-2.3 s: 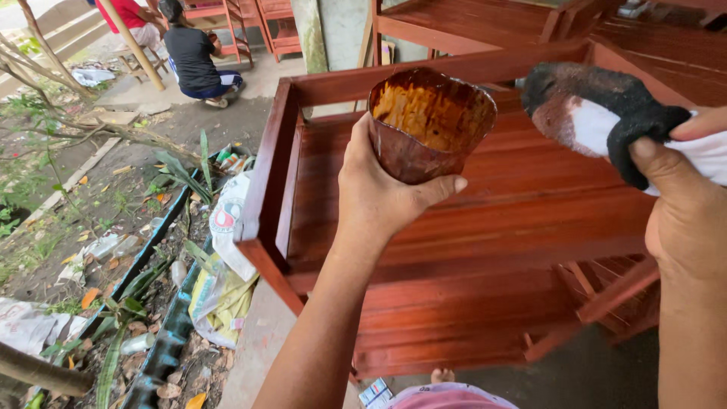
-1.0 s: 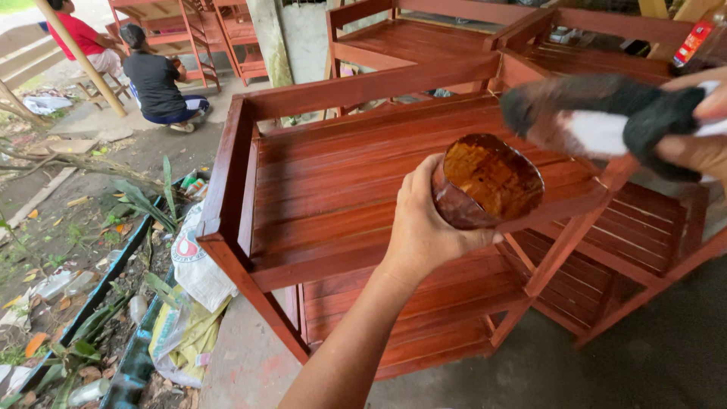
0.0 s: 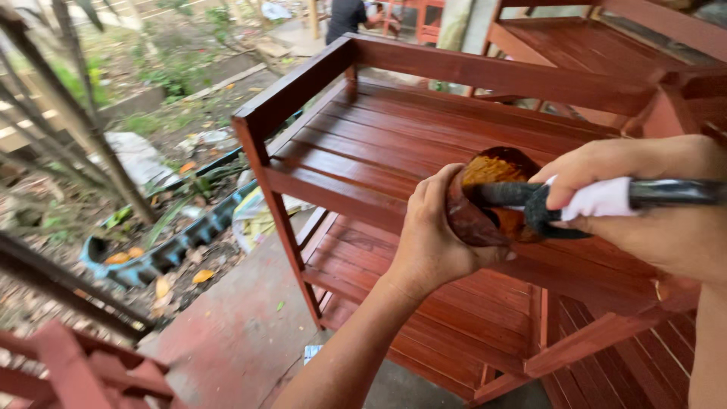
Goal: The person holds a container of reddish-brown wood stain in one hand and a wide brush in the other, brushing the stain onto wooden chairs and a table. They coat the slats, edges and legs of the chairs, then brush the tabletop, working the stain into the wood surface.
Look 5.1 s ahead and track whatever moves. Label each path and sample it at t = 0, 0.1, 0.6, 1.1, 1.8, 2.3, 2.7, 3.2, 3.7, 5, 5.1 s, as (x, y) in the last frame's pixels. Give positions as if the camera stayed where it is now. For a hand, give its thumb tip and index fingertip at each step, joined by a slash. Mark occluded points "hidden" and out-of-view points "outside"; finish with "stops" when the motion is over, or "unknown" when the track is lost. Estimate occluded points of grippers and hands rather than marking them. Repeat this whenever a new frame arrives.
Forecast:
cut plastic bottle cup of wood stain: (494, 198) (480, 199) (510, 214) (498, 191) (530, 228) (511, 261) (511, 283) (486, 323) (478, 343) (474, 358) (472, 362)
cloth-wrapped brush with black handle: (574, 200) (563, 198) (636, 145) (717, 216) (649, 249) (613, 295) (580, 340) (536, 378) (519, 373) (547, 403) (546, 406)
left hand: (510, 257)/(462, 162) (501, 257)/(453, 169) (520, 282)/(479, 178) (549, 251)/(476, 176) (577, 272)/(495, 211) (553, 304)/(479, 245) (554, 323)/(473, 266) (528, 355)/(457, 309) (518, 370)/(448, 327) (509, 386)/(443, 345) (509, 389)/(440, 349)
right hand: (556, 208)/(547, 200) (560, 205)/(546, 203) (689, 156)/(684, 142) outside (634, 256)/(665, 253) (604, 294)/(622, 294) (584, 347)/(588, 344) (540, 384)/(537, 381) (523, 379)/(518, 372) outside/(548, 406) outside/(548, 408)

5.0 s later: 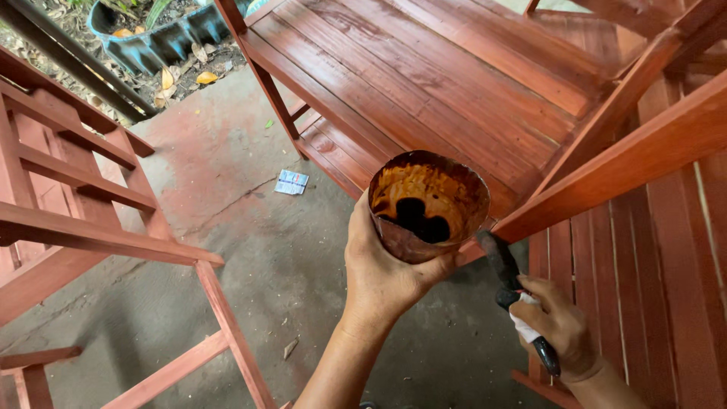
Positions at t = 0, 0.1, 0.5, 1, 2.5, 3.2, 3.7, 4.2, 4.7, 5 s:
cut plastic bottle cup of wood stain: (427, 206) (424, 210) (415, 222) (422, 218) (433, 138) (445, 35) (424, 37) (416, 32) (444, 81) (414, 111)
cloth-wrapped brush with black handle: (516, 301) (514, 304) (486, 301) (460, 306) (532, 179) outside (589, 107) outside (553, 193) (488, 233)
left hand: (457, 249)/(395, 181) (456, 254)/(392, 186) (451, 263)/(383, 198) (441, 259)/(388, 196) (458, 205)/(387, 98) (481, 124)/outside (463, 128)/outside (460, 127)/outside (474, 160)/(403, 43) (443, 184)/(378, 80)
right hand: (514, 310)/(515, 304) (513, 314)/(514, 307) (488, 315)/(484, 302) (458, 304)/(450, 296) (534, 183)/(536, 172) outside (587, 130)/(583, 115) outside (555, 207)/(550, 202) (489, 243)/(482, 236)

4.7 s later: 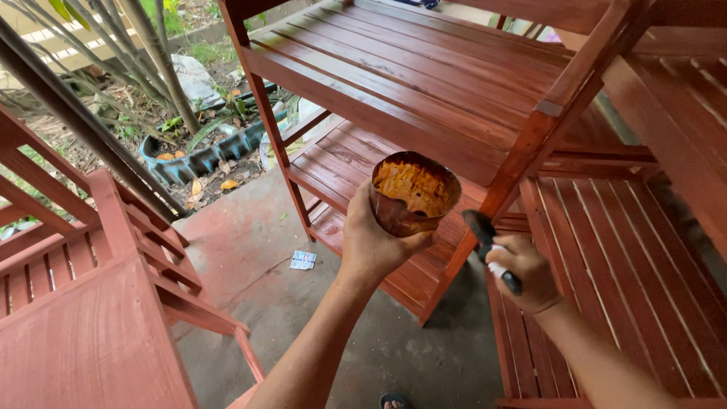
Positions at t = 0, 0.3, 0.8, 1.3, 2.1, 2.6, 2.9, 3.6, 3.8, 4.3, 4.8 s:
cut plastic bottle cup of wood stain: (413, 194) (399, 209) (388, 219) (412, 187) (421, 153) (397, 186) (390, 205) (314, 236) (267, 235) (155, 260) (108, 308)
cloth-wrapped brush with black handle: (491, 250) (459, 286) (452, 291) (504, 207) (535, 182) (499, 219) (495, 169) (329, 233) (272, 226) (180, 209) (91, 243)
left hand: (434, 232)/(391, 177) (420, 246)/(378, 193) (411, 252)/(371, 202) (435, 222)/(397, 169) (447, 189)/(402, 140) (418, 220)/(372, 173) (406, 238)/(357, 189) (346, 253)/(276, 218) (301, 263)/(224, 234) (199, 274)/(119, 262) (161, 305)/(67, 336)
right hand: (494, 259)/(490, 256) (461, 294)/(455, 288) (454, 292)/(449, 289) (508, 209)/(505, 206) (527, 208)/(524, 202) (498, 225)/(498, 217) (492, 184)/(497, 169) (326, 240)/(316, 237) (285, 230)/(267, 227) (191, 214)/(178, 205) (99, 219)/(86, 227)

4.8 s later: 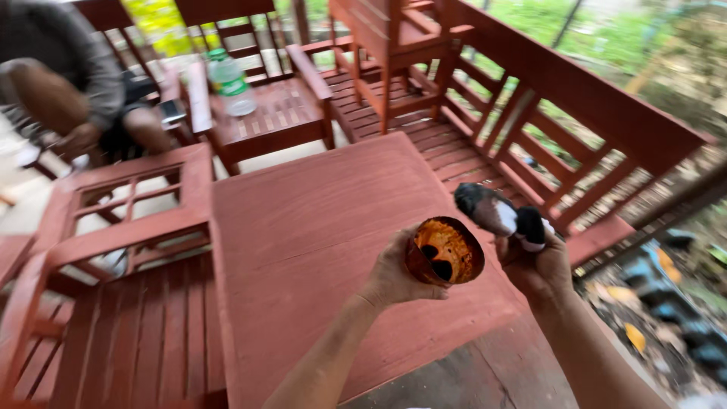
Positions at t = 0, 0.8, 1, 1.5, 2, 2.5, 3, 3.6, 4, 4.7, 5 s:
cut plastic bottle cup of wood stain: (445, 252) (292, 242) (282, 243) (272, 232) (268, 237) (257, 247) (259, 245) (232, 246) (212, 264) (251, 236) (260, 231)
cloth-wrapped brush with black handle: (509, 218) (334, 184) (301, 184) (271, 185) (283, 185) (372, 166) (441, 148) (341, 174) (246, 201) (352, 181) (421, 160)
left hand: (446, 295)/(425, 227) (315, 261)/(267, 237) (309, 256)/(260, 239) (301, 243)/(248, 228) (299, 246)/(237, 238) (287, 254)/(234, 248) (289, 253)/(241, 247) (264, 247)/(209, 249) (246, 261)/(187, 272) (282, 242)/(231, 241) (290, 238)/(240, 232)
right hand: (536, 220)/(525, 212) (336, 178)/(337, 174) (301, 176)/(305, 171) (268, 178)/(271, 174) (284, 182)/(288, 176) (370, 164)/(376, 158) (438, 145)/(445, 140) (340, 178)/(338, 173) (251, 208)/(244, 203) (357, 191)/(350, 183) (422, 168)/(417, 163)

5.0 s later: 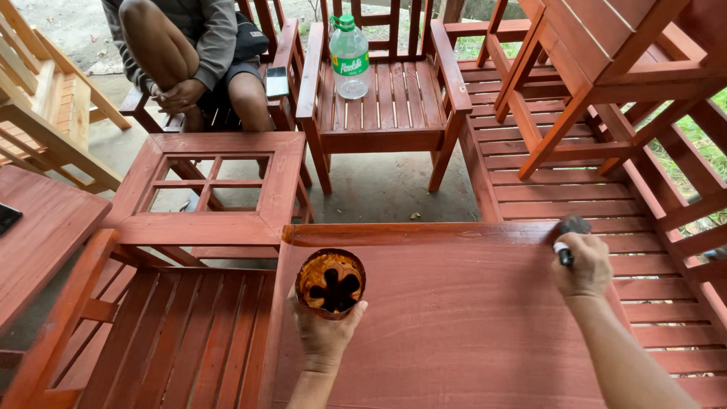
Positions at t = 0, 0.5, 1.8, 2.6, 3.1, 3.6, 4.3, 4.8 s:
cut plastic bottle cup of wood stain: (331, 284) (303, 284) (287, 299) (341, 295) (363, 304) (370, 309) (345, 304) (283, 317)
cloth-wrapped brush with black handle: (567, 242) (516, 249) (423, 244) (562, 258) (445, 280) (384, 328) (419, 266) (362, 254)
left hand: (363, 303)/(308, 281) (340, 302)/(278, 286) (325, 312)/(258, 301) (371, 316)/(316, 285) (381, 325)/(332, 288) (387, 324)/(341, 285) (370, 319)/(321, 287) (316, 327)/(251, 306)
right hand: (563, 252)/(559, 244) (514, 260)/(509, 253) (421, 246)/(427, 241) (557, 257)/(560, 248) (442, 291)/(446, 281) (394, 337)/(386, 334) (433, 268)/(438, 254) (368, 251)/(374, 244)

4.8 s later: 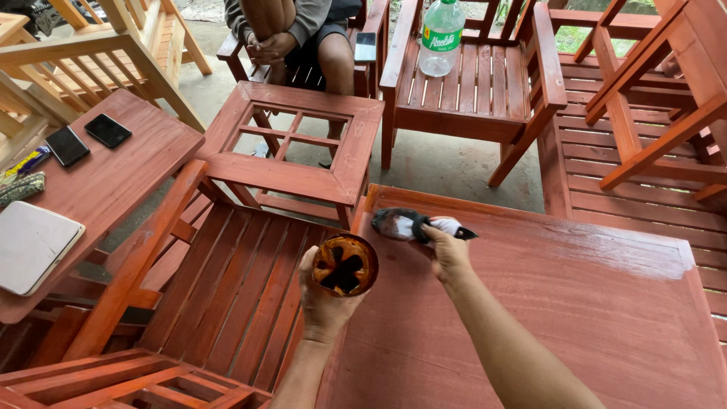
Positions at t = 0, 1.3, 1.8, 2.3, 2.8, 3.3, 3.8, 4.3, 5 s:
cut plastic bottle cup of wood stain: (344, 266) (363, 256) (339, 251) (305, 256) (328, 252) (361, 247) (348, 242) (325, 238) (329, 238)
cloth-wrapped brush with black handle: (420, 227) (717, 307) (515, 272) (369, 263) (516, 293) (656, 319) (526, 269) (401, 257) (426, 216)
left hand: (370, 282)/(319, 249) (386, 277)/(350, 239) (367, 272)/(312, 242) (339, 272)/(278, 252) (360, 271)/(301, 246) (388, 271)/(332, 237) (377, 262)/(321, 231) (354, 255)/(295, 230) (358, 258)/(299, 231)
right hand: (426, 225)/(433, 220) (713, 304)/outside (509, 277)/(514, 271) (370, 278)/(366, 275) (513, 312)/(509, 303) (650, 327)/(647, 322) (522, 273)/(525, 268) (401, 257)/(410, 250) (428, 220)/(436, 215)

